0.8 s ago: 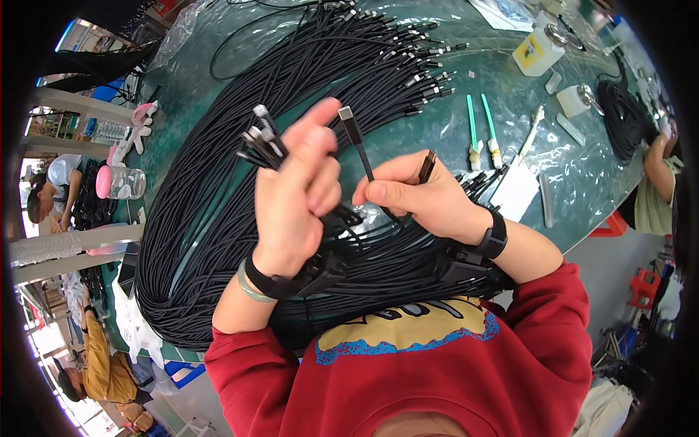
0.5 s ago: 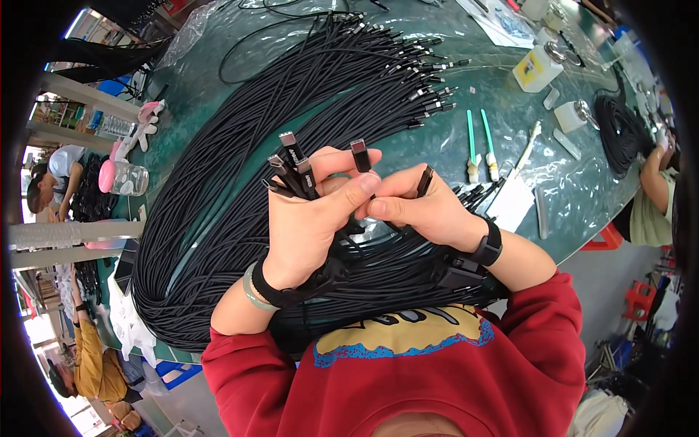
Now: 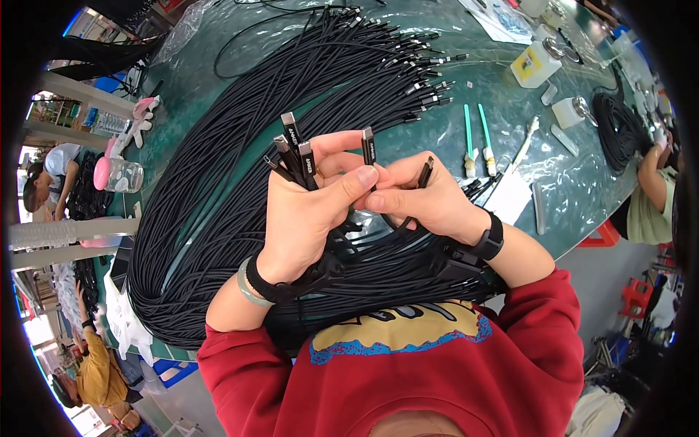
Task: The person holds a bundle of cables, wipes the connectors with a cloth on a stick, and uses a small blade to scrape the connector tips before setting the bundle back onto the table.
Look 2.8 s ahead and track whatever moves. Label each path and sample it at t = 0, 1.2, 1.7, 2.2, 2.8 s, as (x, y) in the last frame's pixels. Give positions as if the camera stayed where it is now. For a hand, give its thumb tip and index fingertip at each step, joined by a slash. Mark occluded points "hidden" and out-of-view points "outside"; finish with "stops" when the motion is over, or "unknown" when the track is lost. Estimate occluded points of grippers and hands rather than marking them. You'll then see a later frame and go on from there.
bundle of black cables: (295, 164) (295, 155) (338, 179) (338, 182) (337, 172)
single black cable with silver connector: (370, 155) (344, 153) (388, 196) (394, 194) (390, 181)
left hand: (367, 169)/(364, 141) (356, 171)/(364, 164) (387, 208)/(393, 206) (393, 207)/(399, 202) (390, 193)/(400, 188)
right hand: (369, 201)/(362, 202) (394, 152)/(370, 150) (465, 308)/(498, 278) (510, 431)/(537, 431) (488, 381)/(513, 381)

